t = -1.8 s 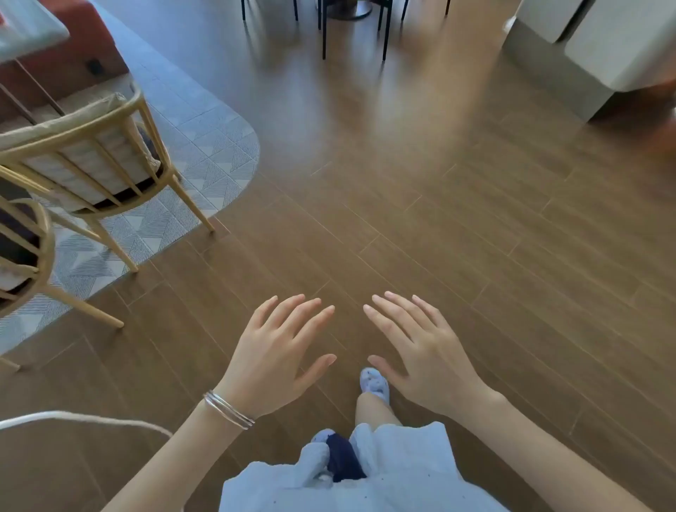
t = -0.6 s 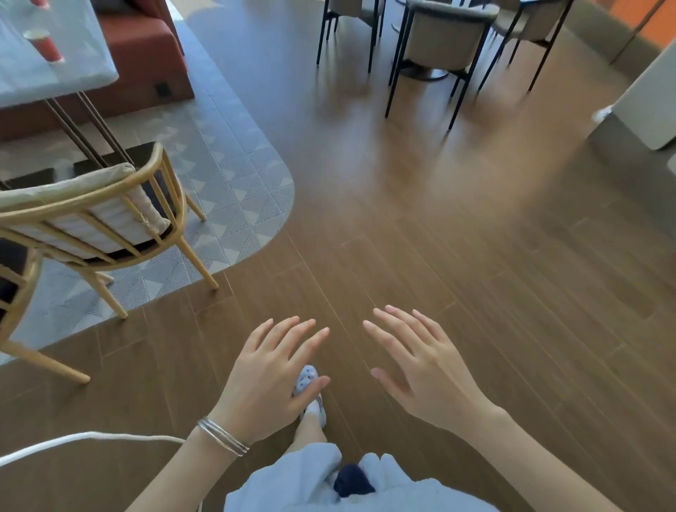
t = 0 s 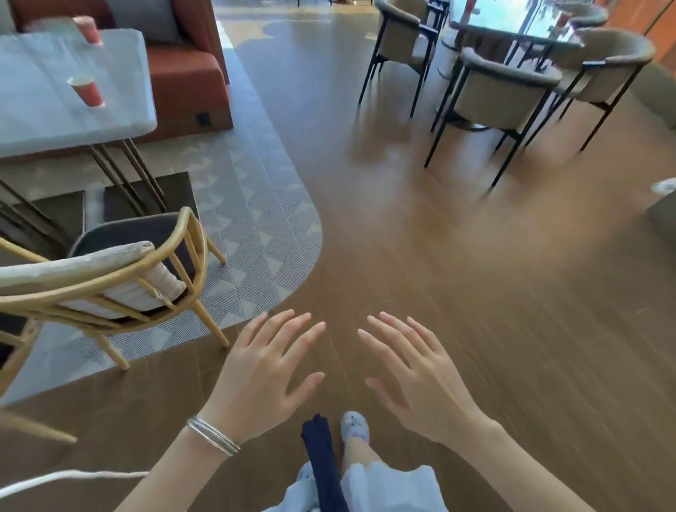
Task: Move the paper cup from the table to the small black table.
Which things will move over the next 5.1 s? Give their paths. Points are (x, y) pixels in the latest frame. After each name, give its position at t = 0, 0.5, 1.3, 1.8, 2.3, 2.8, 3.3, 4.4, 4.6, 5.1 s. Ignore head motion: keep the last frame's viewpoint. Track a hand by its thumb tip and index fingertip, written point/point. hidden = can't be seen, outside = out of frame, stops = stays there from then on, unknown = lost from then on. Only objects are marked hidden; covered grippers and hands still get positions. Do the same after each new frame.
red paper cup: (87, 91) (87, 91) (87, 91) (87, 91) (87, 91) (87, 91) (87, 91) (92, 67) (108, 63) (150, 36)
left hand: (322, 371)/(319, 328) (326, 209)/(316, 194) (219, 101)/(212, 97) (179, 81)/(172, 82) (141, 37)/(133, 49) (100, 45)/(95, 57) (91, 69)/(75, 74) (102, 65)/(85, 56) (118, 62)/(101, 53) (159, 33)/(145, 27)
right hand: (368, 374)/(363, 331) (362, 209)/(351, 184) (248, 100)/(239, 88) (210, 80)/(199, 69) (162, 35)/(150, 28) (136, 45)/(122, 39) (115, 48)/(102, 42) (113, 44)/(99, 39) (124, 42)/(109, 37) (164, 19)/(150, 12)

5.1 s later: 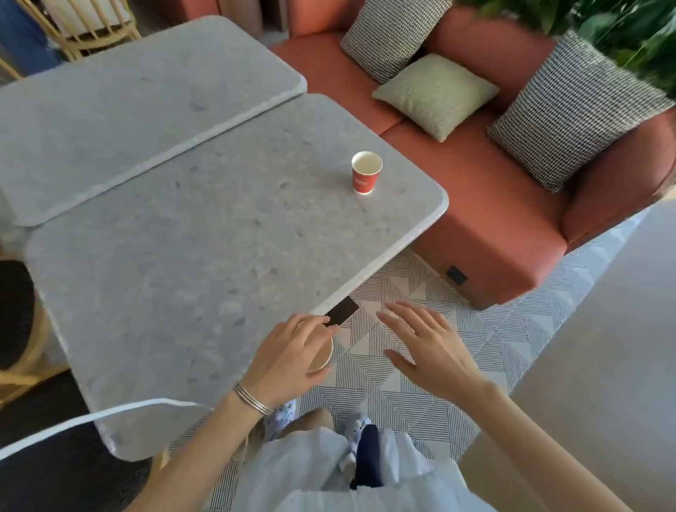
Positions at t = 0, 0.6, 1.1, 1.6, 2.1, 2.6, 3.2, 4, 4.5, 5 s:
red paper cup: (320, 352) (372, 231) (379, 152) (374, 178) (482, 215) (598, 474) outside hidden hidden hidden
left hand: (330, 373)/(332, 331) (379, 245)/(385, 212) (386, 163)/(390, 132) (378, 189)/(384, 166) (481, 229)/(503, 210) (573, 487)/(634, 489) outside unknown
right hand: (384, 353)/(382, 314) (429, 264)/(430, 235) (431, 188)/(433, 164) (442, 197)/(446, 175) (518, 242)/(538, 223) outside unknown

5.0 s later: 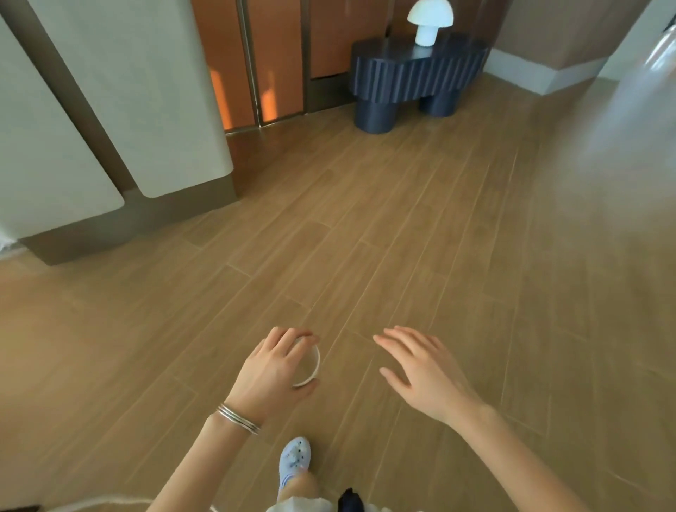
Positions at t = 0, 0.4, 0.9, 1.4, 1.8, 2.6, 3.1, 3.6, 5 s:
red paper cup: (307, 363) (292, 237) (324, 157) (350, 123) (370, 87) (395, 49) (399, 43) (401, 28) (392, 40)
left hand: (316, 390)/(317, 345) (299, 253)/(302, 222) (329, 166)/(332, 147) (356, 129)/(358, 116) (374, 93)/(376, 81) (398, 54)/(399, 44) (402, 45)/(403, 38) (404, 30)/(405, 24) (395, 42)/(393, 37)
right hand: (380, 365)/(374, 331) (347, 244)/(348, 223) (368, 167)/(369, 156) (382, 130)/(383, 124) (398, 87)/(400, 82) (417, 52)/(416, 49) (418, 45)/(417, 42) (418, 28)/(417, 24) (406, 33)/(404, 31)

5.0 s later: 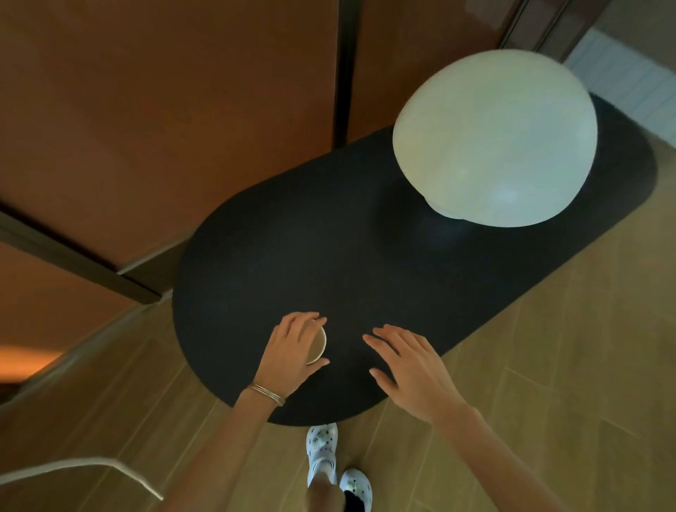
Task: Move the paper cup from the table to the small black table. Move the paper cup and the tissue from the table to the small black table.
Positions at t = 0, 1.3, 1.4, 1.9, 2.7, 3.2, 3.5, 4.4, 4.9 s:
red paper cup: (315, 343) (299, 352) (299, 352) (299, 352) hidden hidden hidden hidden hidden
left hand: (325, 368)/(320, 324) (269, 445)/(250, 405) (258, 511)/(234, 463) outside unknown
right hand: (371, 371)/(367, 337) (357, 426)/(335, 385) (359, 461)/(332, 418) outside unknown

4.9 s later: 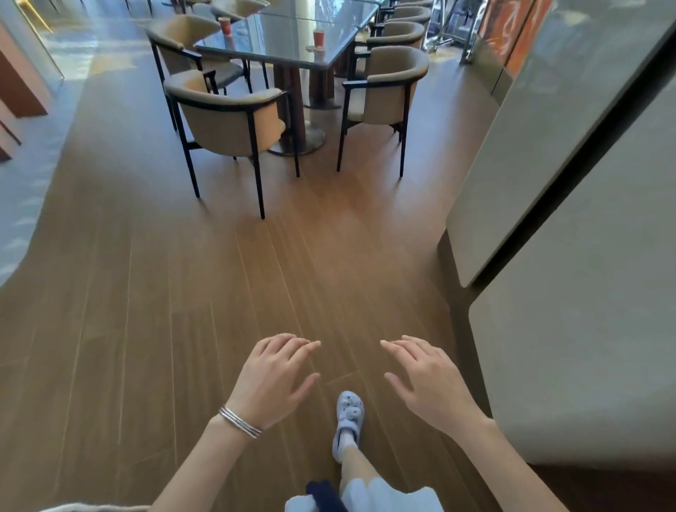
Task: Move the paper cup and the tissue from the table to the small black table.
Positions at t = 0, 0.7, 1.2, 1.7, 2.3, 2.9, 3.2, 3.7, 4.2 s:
left hand: (318, 375)/(317, 350) (344, 185)/(340, 179) (337, 104)/(335, 102) (344, 88)/(342, 89) (346, 63)/(343, 57) (324, 27)/(323, 21) (317, 28)/(316, 23) (317, 15)/(315, 12) (321, 25)/(319, 20)
right hand: (385, 374)/(382, 342) (387, 182)/(385, 167) (374, 110)/(372, 100) (376, 94)/(374, 88) (368, 57)/(364, 52) (346, 27)/(345, 22) (340, 30)/(338, 26) (335, 19)/(332, 16) (333, 22)/(331, 20)

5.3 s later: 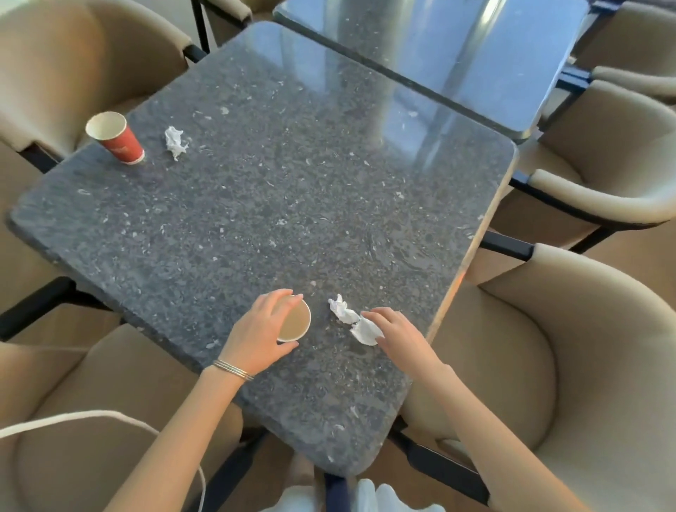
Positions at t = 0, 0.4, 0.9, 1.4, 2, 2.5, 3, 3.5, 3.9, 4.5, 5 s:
red paper cup: (293, 320) (293, 334) (296, 336) (304, 335) (302, 335) (309, 342) outside outside outside outside outside
crumpled white tissue: (356, 321) (356, 321) (361, 338) (355, 324) (354, 321) (374, 354) outside outside outside outside outside
left hand: (297, 343)/(300, 295) (297, 356)/(298, 307) (300, 361)/(303, 311) (304, 361)/(310, 312) (305, 360)/(312, 307) (315, 372)/(318, 315) outside outside outside outside outside
right hand: (382, 335)/(364, 311) (369, 330)/(338, 307) (355, 326)/(353, 323) (366, 337)/(362, 334) (357, 331)/(352, 322) (373, 354)/(368, 349) outside outside outside outside outside

